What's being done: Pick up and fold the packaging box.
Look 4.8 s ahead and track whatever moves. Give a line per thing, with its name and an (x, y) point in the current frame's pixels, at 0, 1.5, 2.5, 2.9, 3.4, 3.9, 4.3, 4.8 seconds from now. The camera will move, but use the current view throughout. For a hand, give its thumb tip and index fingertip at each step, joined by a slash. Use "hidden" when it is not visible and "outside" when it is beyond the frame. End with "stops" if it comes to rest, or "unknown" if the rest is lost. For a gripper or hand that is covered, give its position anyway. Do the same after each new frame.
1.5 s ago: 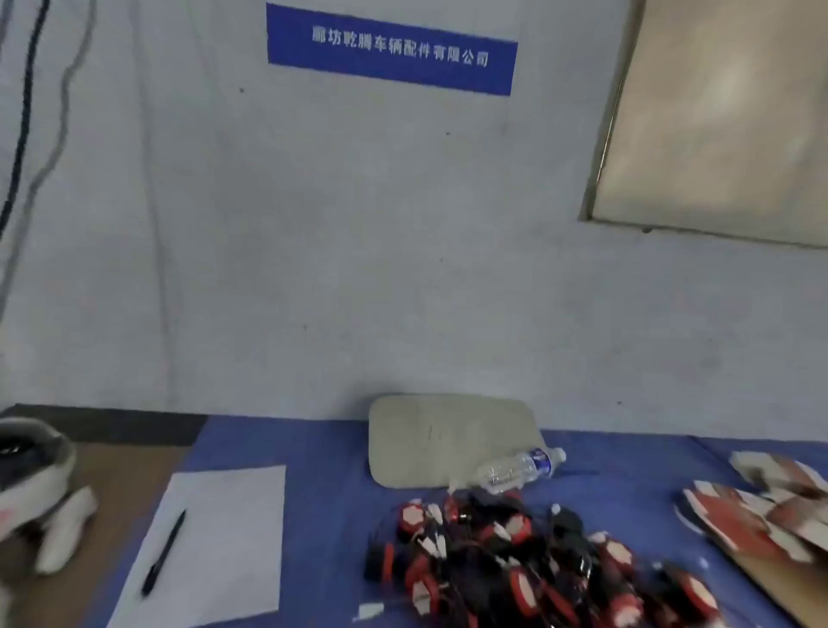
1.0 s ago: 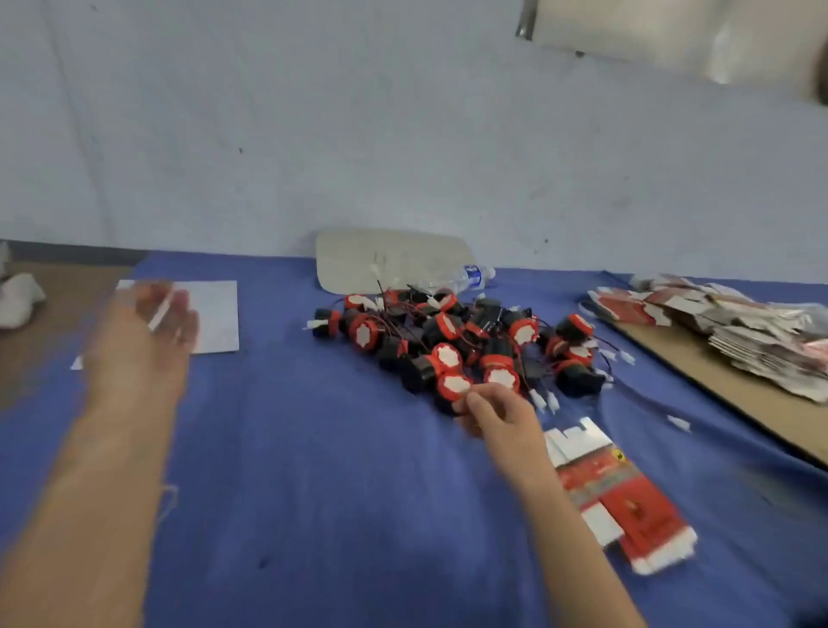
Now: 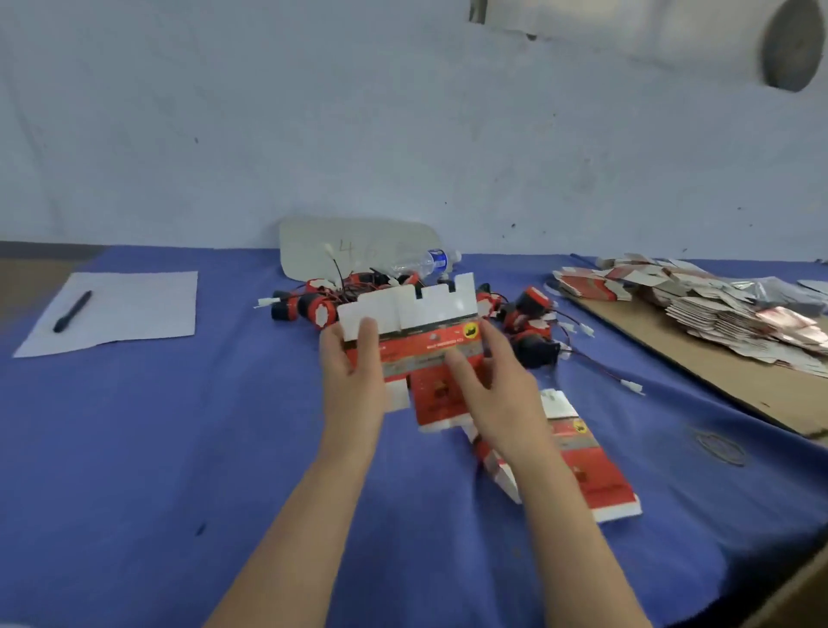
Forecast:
red and white packaging box: (414, 350) (307, 380) (301, 389) (305, 388) (303, 381) (297, 367) (313, 388) (307, 395)
left hand: (366, 316)/(368, 317) (288, 378)/(283, 331) (276, 358)/(299, 353) (271, 352)/(292, 337) (274, 355)/(304, 357) (291, 369)/(282, 343) (287, 364)/(310, 354) (285, 393)/(290, 374)
right hand: (450, 347)/(465, 315) (326, 350)/(306, 342) (302, 392)/(298, 361) (304, 388)/(296, 362) (299, 383)/(313, 343) (311, 367)/(333, 334) (341, 381)/(340, 351) (320, 386)/(316, 414)

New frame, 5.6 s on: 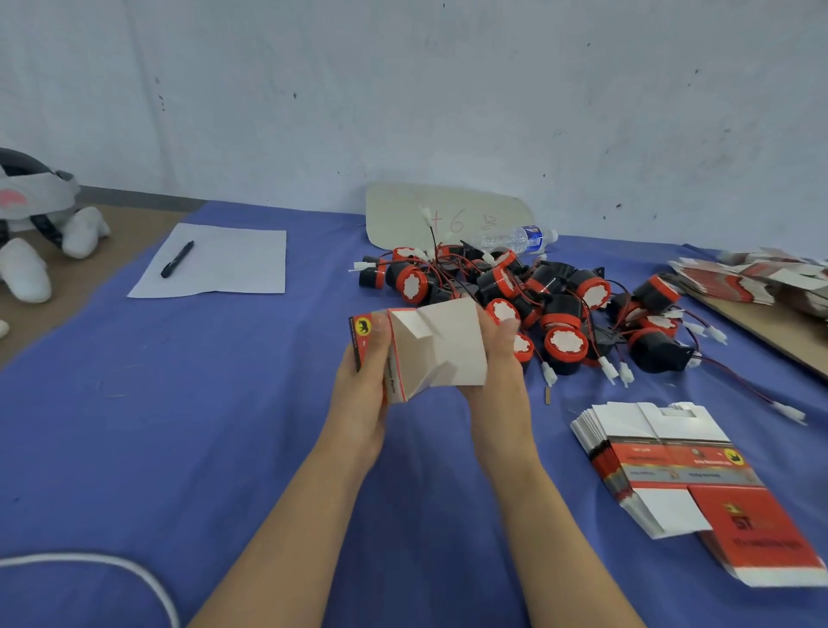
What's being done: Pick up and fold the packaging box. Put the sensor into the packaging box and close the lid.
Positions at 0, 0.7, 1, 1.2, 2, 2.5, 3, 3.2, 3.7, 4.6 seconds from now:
red and white packaging box: (414, 352) (426, 360) (432, 368) (401, 333) (423, 388) (403, 372) (398, 371) (392, 366) (391, 359) (414, 369)
red and black wired sensor: (520, 351) (520, 351) (520, 351) (520, 351) (520, 351) (513, 342) (478, 373) (523, 312) (400, 346) (400, 371)
left hand: (381, 317)/(404, 316) (382, 316)/(430, 319) (400, 325)/(451, 334) (359, 311)/(398, 303) (369, 370)/(373, 358) (368, 365)/(355, 341) (352, 363)/(352, 344) (348, 363)/(349, 344) (350, 346)/(368, 341) (403, 362)/(384, 351)
right hand: (490, 318)/(444, 302) (482, 329)/(462, 361) (452, 370)/(445, 365) (494, 322)/(472, 333) (468, 368)/(475, 409) (482, 341)/(475, 351) (468, 395)/(483, 359) (495, 307)/(522, 305) (378, 348)/(417, 322) (461, 298)/(489, 273)

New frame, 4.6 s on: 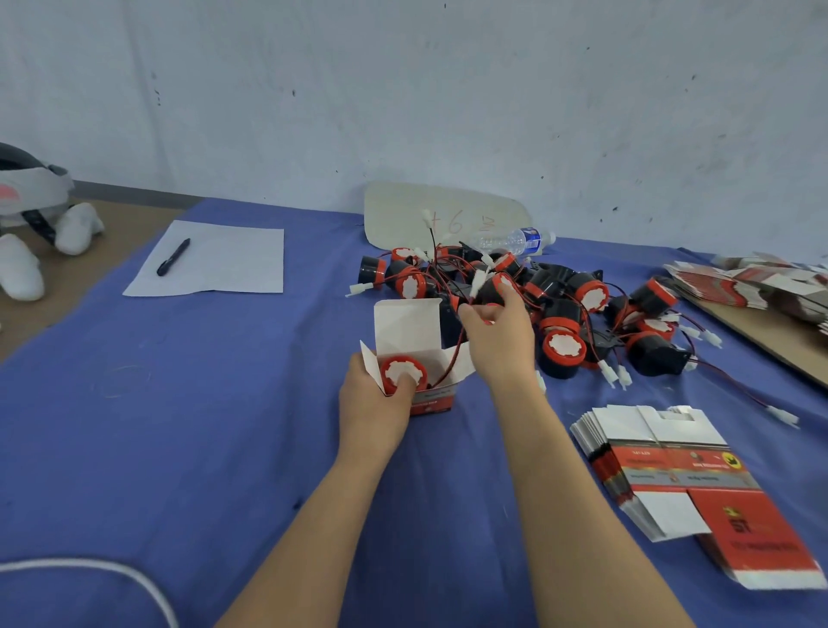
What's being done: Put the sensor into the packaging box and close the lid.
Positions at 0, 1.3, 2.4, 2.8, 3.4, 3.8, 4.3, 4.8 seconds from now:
right hand: (463, 302)/(491, 277) (446, 355)/(437, 348) (433, 355)/(435, 350) (442, 365)/(440, 331) (437, 345)/(439, 370) (452, 355)/(453, 324) (452, 359)/(437, 343) (444, 348)/(440, 343)

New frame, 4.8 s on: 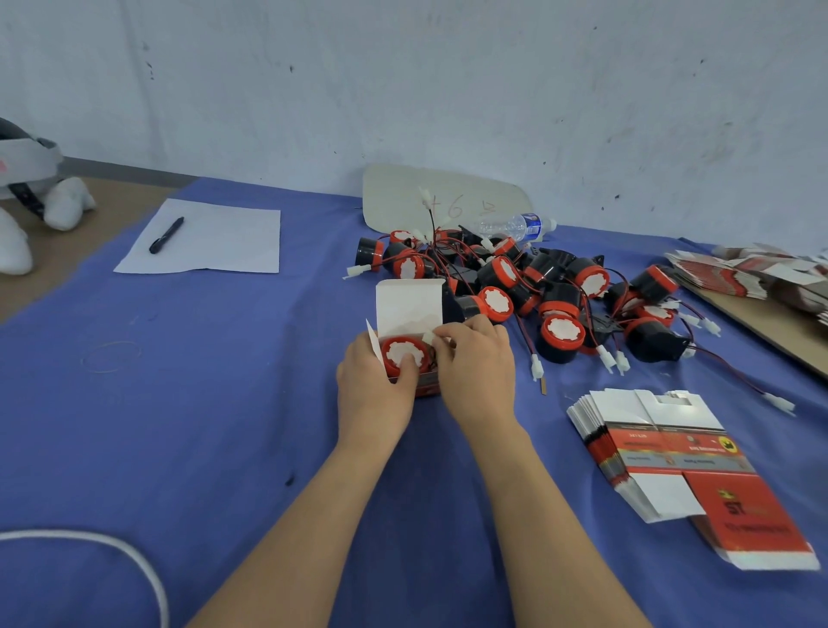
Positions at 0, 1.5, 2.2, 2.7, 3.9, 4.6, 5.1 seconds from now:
red and white packaging box: (411, 351) (414, 351) (409, 355) (422, 373) (414, 362) hidden hidden
left hand: (407, 350)/(384, 332) (409, 350)/(374, 323) (383, 348)/(357, 299) (396, 339)/(409, 331) (391, 353)/(376, 331) unknown
right hand: (442, 328)/(438, 324) (436, 352)/(471, 307) (438, 345)/(435, 329) (430, 370)/(422, 331) (435, 349)/(449, 327) unknown

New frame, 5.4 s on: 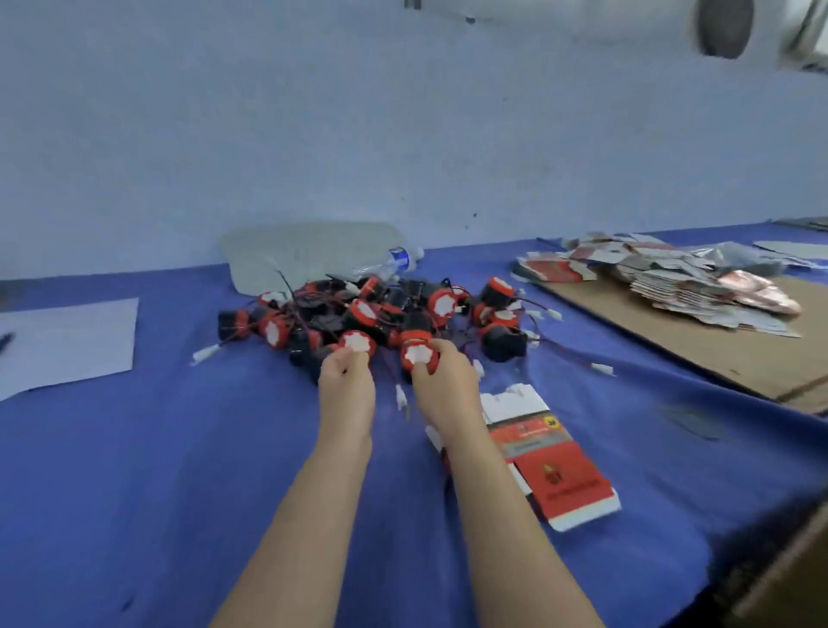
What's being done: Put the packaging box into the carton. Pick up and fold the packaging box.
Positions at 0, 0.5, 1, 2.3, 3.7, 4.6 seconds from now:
red and white packaging box: (537, 453) (488, 444) (399, 354) (183, 411) (197, 430) (217, 408)
left hand: (366, 354)/(373, 358) (440, 392)/(414, 388) (330, 301)/(352, 301) (191, 404)/(188, 353) (226, 418)/(217, 372) (223, 421)/(232, 377)
right hand: (422, 355)/(423, 347) (485, 402)/(511, 408) (454, 297)/(469, 268) (271, 377)/(262, 337) (240, 406)/(244, 379) (273, 395)/(270, 372)

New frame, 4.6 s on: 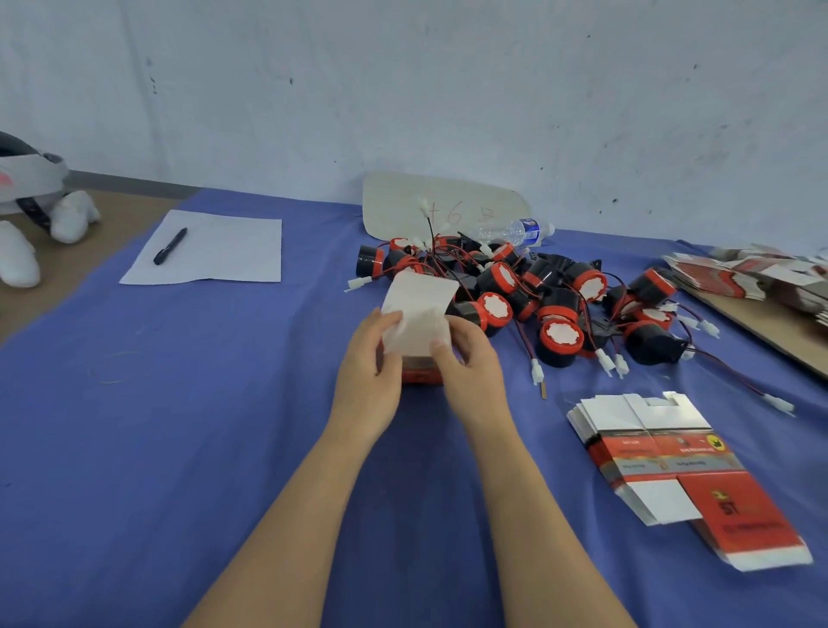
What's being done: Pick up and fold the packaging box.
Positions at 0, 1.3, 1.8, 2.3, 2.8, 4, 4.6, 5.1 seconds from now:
red and white packaging box: (419, 337) (411, 364) (417, 365) (427, 379) (420, 388) (412, 358) (386, 349) (412, 354)
red and black wired sensor: (481, 313) (481, 313) (481, 313) (481, 313) (481, 313) (481, 313) (476, 312) (488, 282)
left hand: (389, 351)/(404, 311) (416, 350)/(382, 311) (402, 320)/(403, 316) (402, 339)/(417, 315) (401, 311)/(412, 306) (398, 344)/(383, 331) (355, 355)/(349, 338) (375, 353)/(374, 328)
right hand: (436, 340)/(434, 316) (424, 350)/(418, 325) (441, 326)/(419, 335) (454, 348)/(449, 354) (424, 378)/(411, 384) (442, 350)/(447, 383) (458, 324)/(476, 304) (504, 287)/(515, 290)

